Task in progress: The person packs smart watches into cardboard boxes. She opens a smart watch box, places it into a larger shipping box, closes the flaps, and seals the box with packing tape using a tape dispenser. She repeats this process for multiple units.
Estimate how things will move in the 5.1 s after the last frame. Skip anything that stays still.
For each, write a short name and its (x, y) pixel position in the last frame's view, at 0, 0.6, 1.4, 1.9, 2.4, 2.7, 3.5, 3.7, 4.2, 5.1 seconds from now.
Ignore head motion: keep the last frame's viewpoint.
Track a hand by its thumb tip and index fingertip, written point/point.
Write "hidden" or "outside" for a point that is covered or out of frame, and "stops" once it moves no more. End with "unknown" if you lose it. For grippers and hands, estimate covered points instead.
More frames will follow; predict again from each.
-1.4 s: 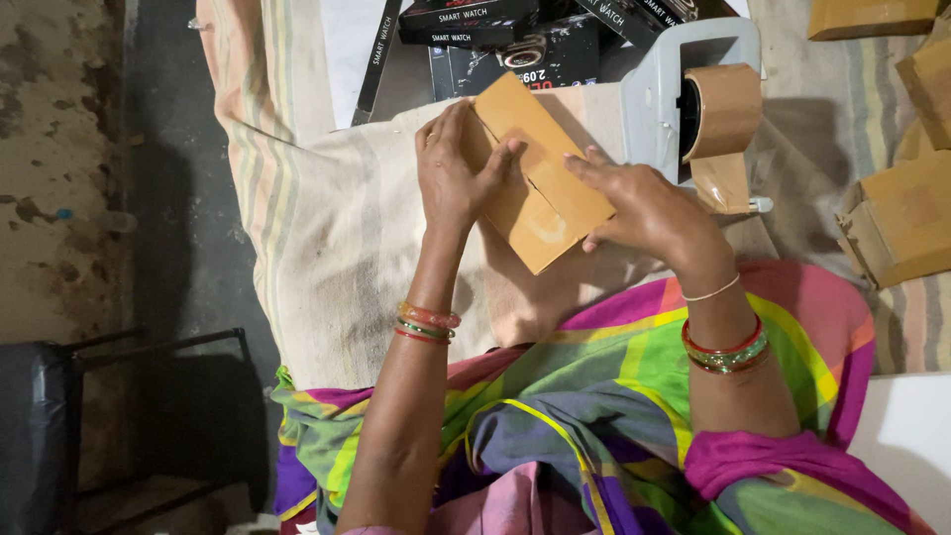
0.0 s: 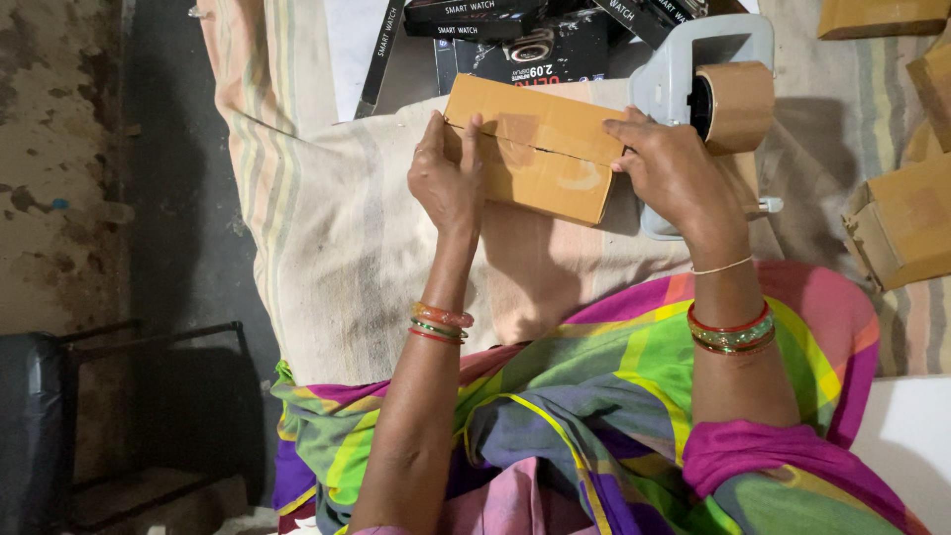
piece of brown packing tape: (730, 179) (730, 179) (730, 179) (730, 179) (730, 179) (735, 177) (745, 220) (740, 223) (750, 251) (550, 127)
left hand: (474, 123)/(434, 121) (493, 130)/(433, 115) (492, 133)/(465, 107) (590, 183)/(588, 125) (613, 223)/(598, 125) (614, 223)/(599, 124) (613, 215)/(596, 119) (612, 212)/(596, 118) (614, 222)/(560, 104) (543, 205)/(513, 76)
right hand: (620, 162)/(608, 124) (599, 177)/(635, 78) (590, 174)/(619, 82) (602, 176)/(620, 89) (773, 164)/(790, 163) (750, 171)/(752, 185) (736, 228)/(738, 236) (724, 230)/(729, 232) (751, 255)/(751, 252) (568, 137)/(584, 68)

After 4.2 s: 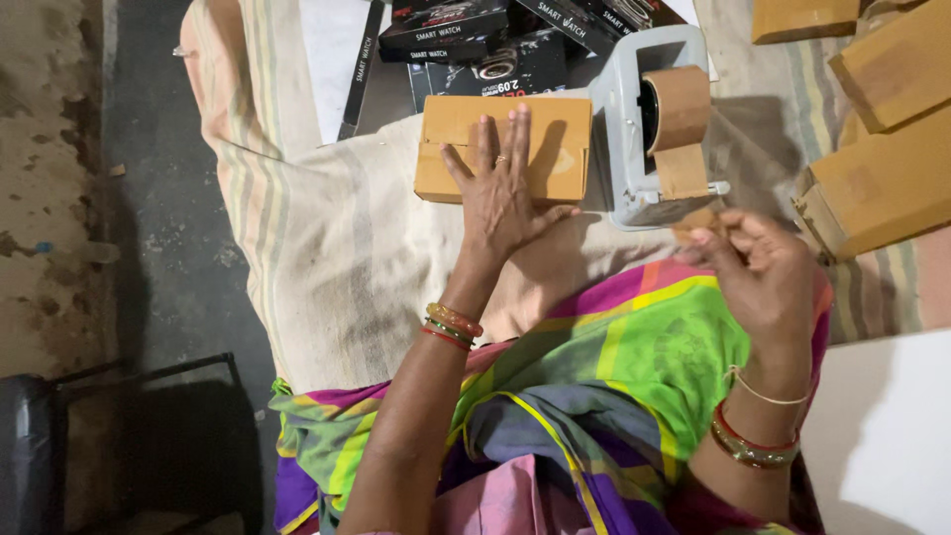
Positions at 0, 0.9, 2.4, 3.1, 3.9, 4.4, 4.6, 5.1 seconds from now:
piece of brown packing tape: (695, 226) (513, 133) hidden (515, 145) (506, 145) (506, 142) (508, 141) (492, 155)
left hand: (579, 215)/(520, 110) (514, 205)/(477, 88) (540, 214)/(517, 127) (485, 122)/(413, 90) (468, 124)/(415, 107) (442, 121)/(432, 104) (443, 121)/(433, 108) (433, 158)/(439, 168)
right hand: (698, 230)/(698, 228) (531, 141)/(540, 79) (533, 191)/(530, 175) (552, 162)/(583, 117) (560, 150)/(597, 109) (590, 142)/(601, 106) (594, 141)/(597, 115) (570, 133)/(585, 107)

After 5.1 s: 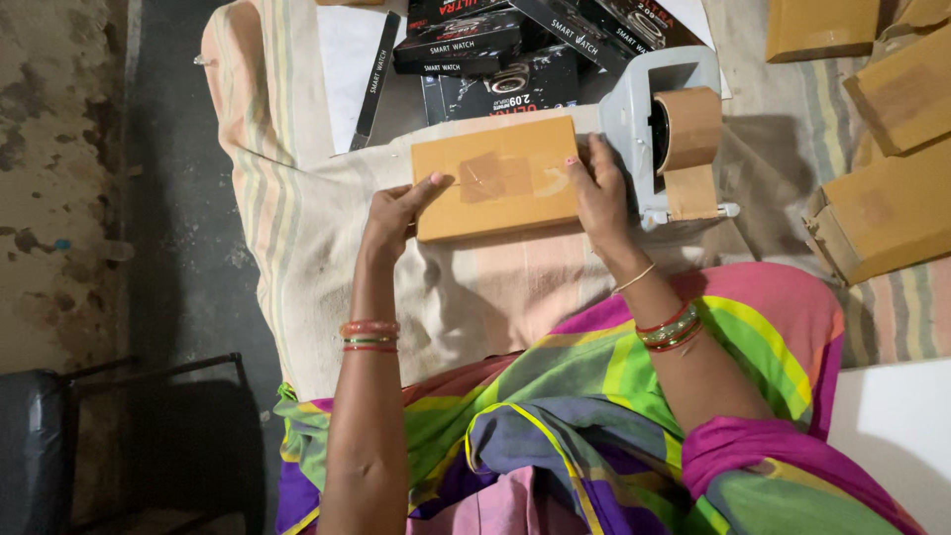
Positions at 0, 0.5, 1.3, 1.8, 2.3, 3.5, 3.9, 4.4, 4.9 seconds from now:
brown cardboard shipping box: (496, 177) (500, 163) (488, 161) (487, 165) (482, 169) (484, 171) (478, 169) (483, 172) (479, 181)
piece of brown packing tape: (493, 175) hidden hidden hidden hidden hidden hidden hidden (460, 165)
left hand: (436, 178)/(442, 187) (443, 200)/(421, 145) (465, 201)/(462, 168) (461, 197)/(438, 165) (429, 181)/(397, 175) (424, 179)/(415, 180) (416, 182)/(421, 181) (423, 190)/(421, 184) (428, 220)/(399, 195)
right hand: (569, 156)/(585, 130) (550, 189)/(576, 131) (472, 216)/(469, 172) (525, 177)/(547, 136) (555, 162)/(554, 120) (528, 168)/(561, 117) (558, 148)/(562, 147) (569, 145)/(569, 133) (585, 179)/(545, 132)

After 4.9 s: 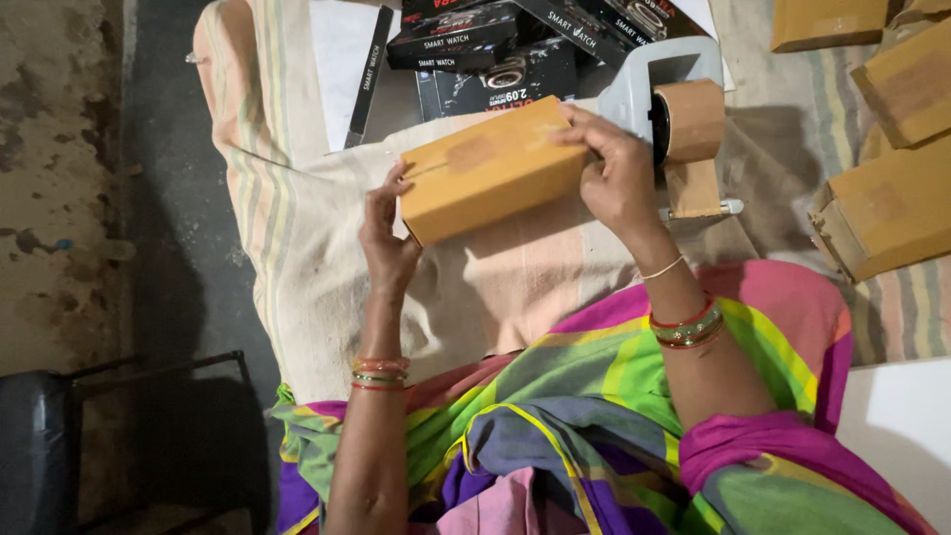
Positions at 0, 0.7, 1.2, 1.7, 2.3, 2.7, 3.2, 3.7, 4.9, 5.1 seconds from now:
brown cardboard shipping box: (489, 169) (339, 15) hidden hidden hidden hidden hidden hidden hidden hidden
black smart watch box lid: (565, 27) (565, 27) (565, 27) (565, 27) (532, 40) (506, 160) (482, 151) (498, 140) stops
left hand: (436, 209)/(407, 183) (332, 47)/(342, 55) unknown
right hand: (599, 167)/(559, 119) (571, 162)/(582, 132) (530, 181)/(536, 149) (527, 194)/(527, 159) (540, 173)/(536, 150) (518, 175)/(532, 140) (500, 208)/(511, 140) (499, 202)/(525, 131) stops

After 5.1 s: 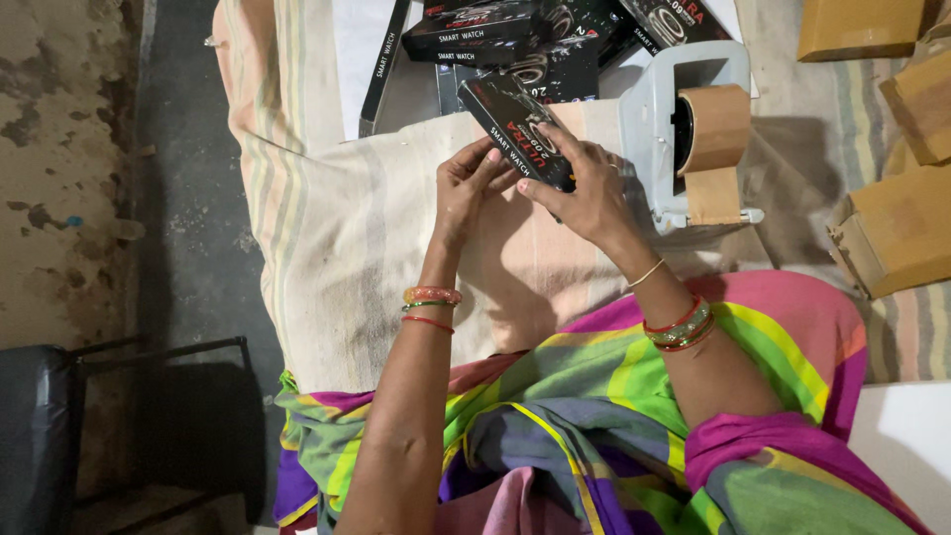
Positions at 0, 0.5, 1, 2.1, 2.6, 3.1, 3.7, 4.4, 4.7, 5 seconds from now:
black smart watch box lid: (519, 132) (527, 130) (561, 123) (563, 117) (571, 121) (599, 130) (593, 134) (553, 143) (554, 152) (570, 142)
white tray with watch and orange strap: hidden hidden hidden (537, 158) (542, 159) (528, 153) (516, 155) (484, 148) (502, 155) (526, 167)
white paper manual leaflet: hidden hidden hidden (542, 135) (549, 138) (538, 135) (525, 137) (469, 138) (494, 143) (524, 154)
left hand: (493, 152)/(502, 136) (500, 154)/(505, 133) (516, 152)/(509, 137) (504, 143)/(507, 144) (503, 157)/(488, 130) (493, 155)/(474, 124) (481, 155)/(464, 129) (449, 146)/(436, 129) (468, 146)/(452, 125) (493, 153)/(474, 124)
right hand: (522, 189)/(543, 124) (520, 198)/(548, 133) (529, 189)/(563, 121) (560, 167)/(585, 121) (591, 144)/(592, 121) (632, 123)/(623, 111) (652, 117)/(626, 109) (548, 171)/(571, 142) (542, 167)/(564, 141) (515, 205)/(553, 159)

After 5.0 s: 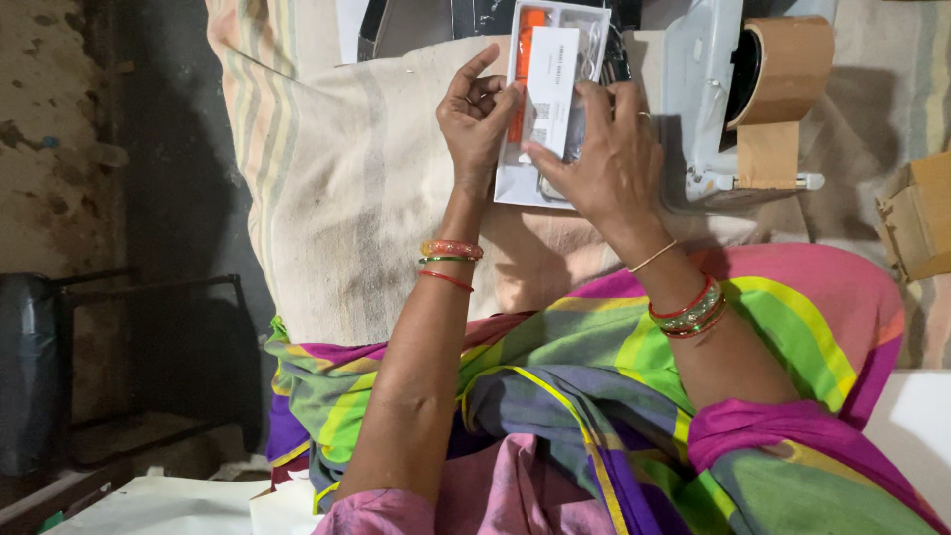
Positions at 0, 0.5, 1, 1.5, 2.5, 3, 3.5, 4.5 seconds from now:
white tray with watch and orange strap: (550, 107) (552, 113) (521, 86) (526, 91) (561, 63) (562, 65) (562, 65) (540, 73)
white paper manual leaflet: (551, 89) (559, 102) (674, 36) (601, 79) (626, 67) (628, 68) (628, 69) (556, 66)
left hand: (514, 88)/(493, 51) (525, 91)/(500, 53) (485, 74)/(446, 39) (489, 74)/(459, 42) (505, 79)/(515, 59) (508, 80)/(513, 57) (508, 79)/(514, 58) (525, 90)/(518, 86)
right hand: (536, 151)/(585, 97) (524, 166)/(559, 88) (659, 97)/(643, 51) (572, 130)/(591, 131) (596, 104)/(602, 108) (597, 104)/(602, 107) (596, 105)/(600, 110) (557, 111)/(584, 83)

